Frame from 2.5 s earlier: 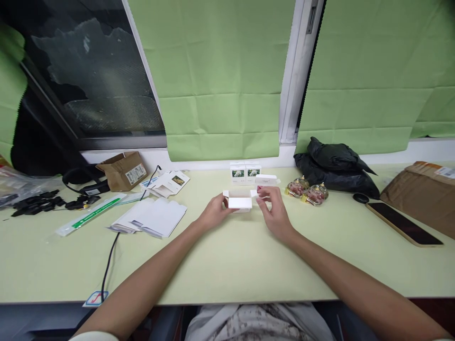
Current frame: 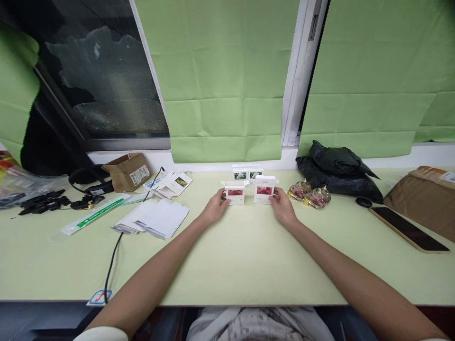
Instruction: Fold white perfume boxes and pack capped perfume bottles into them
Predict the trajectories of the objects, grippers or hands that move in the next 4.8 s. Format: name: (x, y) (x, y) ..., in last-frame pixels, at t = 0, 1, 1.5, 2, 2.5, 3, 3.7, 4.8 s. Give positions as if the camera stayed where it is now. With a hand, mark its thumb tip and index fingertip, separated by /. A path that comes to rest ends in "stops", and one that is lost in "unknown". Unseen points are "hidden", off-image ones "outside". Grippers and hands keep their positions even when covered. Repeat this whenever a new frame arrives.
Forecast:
white cardboard box insert: (166, 217) (166, 217) (165, 218) (195, 237) (214, 253) (213, 251) (233, 241) (252, 221)
left hand: (229, 199)/(229, 192) (199, 201)/(199, 198) (199, 209)/(198, 203) (213, 212)/(212, 209) (237, 210)/(237, 213) (236, 206)/(235, 212) (248, 225)/(234, 222) (251, 217)/(247, 202)
right hand: (269, 196)/(270, 189) (263, 203)/(266, 204) (263, 202)/(264, 200) (262, 203)/(263, 201) (246, 235)/(247, 239) (238, 261)/(229, 249) (250, 228)/(255, 223) (261, 204)/(262, 203)

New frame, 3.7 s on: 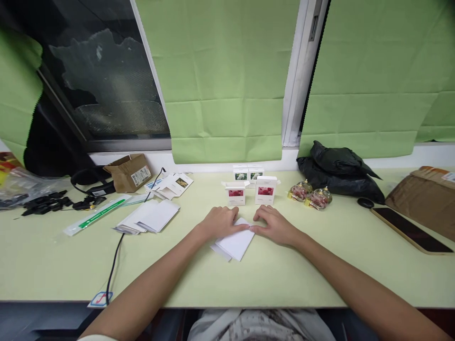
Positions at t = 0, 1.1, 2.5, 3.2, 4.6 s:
white cardboard box insert: (235, 242) (253, 222) (251, 206) (247, 202) (251, 199)
left hand: (249, 225)/(235, 223) (252, 218)/(248, 203) (247, 204)/(247, 207) (239, 196)/(242, 207) (251, 210)/(251, 213)
right hand: (251, 229)/(256, 224) (262, 204)/(263, 203) (266, 199)/(261, 197) (256, 218)/(259, 193) (268, 203)/(270, 187)

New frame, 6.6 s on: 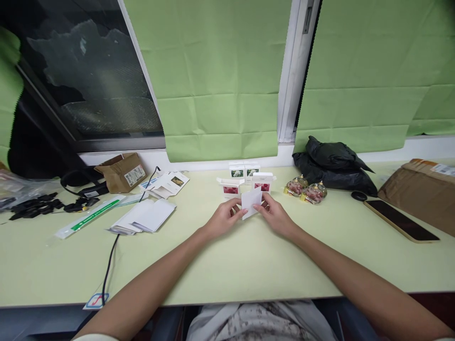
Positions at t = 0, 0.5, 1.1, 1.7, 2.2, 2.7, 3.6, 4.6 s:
white perfume box with red picture: (262, 186) (262, 186) (262, 186) (262, 186) (262, 186) (262, 186) (262, 198) (247, 202)
white cardboard box insert: (251, 202) (251, 203) (250, 205) (250, 207) (269, 185) (296, 177) (292, 175) (265, 196)
left hand: (247, 210)/(249, 205) (247, 212)/(248, 205) (245, 208)/(244, 197) (244, 208)/(244, 196) (245, 209)/(247, 198) (250, 213)/(249, 195) (256, 204)/(255, 197) (237, 207)/(243, 196)
right hand: (255, 205)/(255, 201) (257, 205)/(255, 193) (258, 205)/(258, 196) (258, 204)/(256, 201) (279, 186)/(281, 183) (301, 180)/(306, 180) (299, 178)/(304, 181) (270, 199)/(272, 195)

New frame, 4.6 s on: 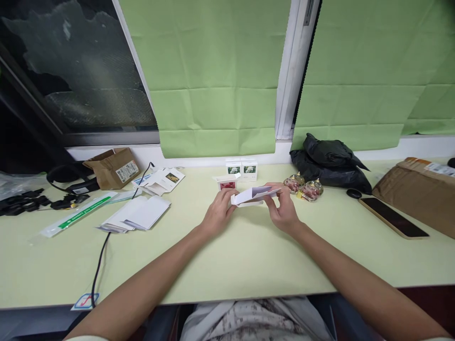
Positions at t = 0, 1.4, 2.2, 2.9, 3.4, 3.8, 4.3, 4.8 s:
white perfume box with red picture: (243, 200) (244, 207) (246, 213) stops
white cardboard box insert: (262, 193) (248, 202) (248, 208) stops
left hand: (233, 205)/(239, 193) (233, 208)/(241, 198) (238, 211)/(245, 204) stops
right hand: (267, 197)/(268, 193) (260, 206)/(252, 205) (259, 206)/(251, 206) (258, 204)/(253, 204) (256, 206)/(254, 207) (256, 208)/(255, 209) (255, 213)/(258, 216) (255, 213)/(258, 218)

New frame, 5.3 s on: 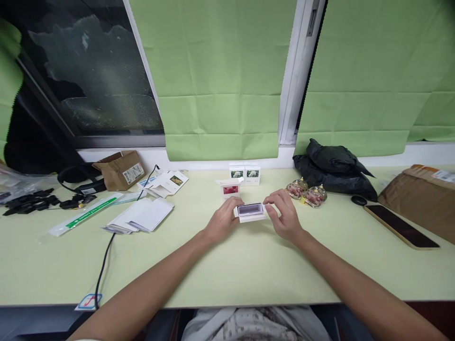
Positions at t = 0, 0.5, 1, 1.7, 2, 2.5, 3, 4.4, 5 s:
white perfume box with red picture: (250, 213) (249, 207) (250, 208) (264, 193) stops
white cardboard box insert: (152, 214) (152, 214) (152, 214) (152, 214) (152, 214) (152, 214) (154, 214) (247, 229) (247, 217)
left hand: (240, 215)/(245, 206) (247, 213)/(240, 195) (246, 211)/(241, 195) (238, 209)/(237, 210) (240, 212)/(238, 212) (196, 202)/(192, 202) (180, 201)/(168, 196) (248, 219)/(246, 203) (238, 200)/(247, 208)
right hand: (269, 206)/(263, 205) (257, 210)/(258, 198) (255, 209)/(254, 199) (268, 196)/(268, 190) (267, 200)/(267, 190) (263, 204)/(268, 188) (264, 207)/(269, 207) (253, 214)/(254, 214) (255, 212)/(255, 209)

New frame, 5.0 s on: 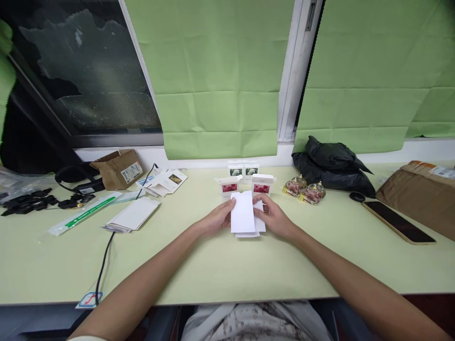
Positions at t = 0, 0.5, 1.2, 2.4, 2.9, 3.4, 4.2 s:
white cardboard box insert: (246, 214) (249, 218) (249, 211) (249, 206) (244, 206) (247, 209) (248, 204)
left hand: (237, 198)/(246, 206) (236, 199)/(245, 202) (235, 198)/(244, 199) (249, 217)/(252, 213) (250, 216)/(250, 207) (249, 217)/(242, 212) (246, 214)/(248, 208)
right hand: (253, 209)/(254, 206) (254, 212)/(252, 210) (253, 219)/(251, 211) (255, 204)/(253, 201) (253, 208)/(253, 206) (249, 215)/(252, 207) (253, 208)/(255, 204)

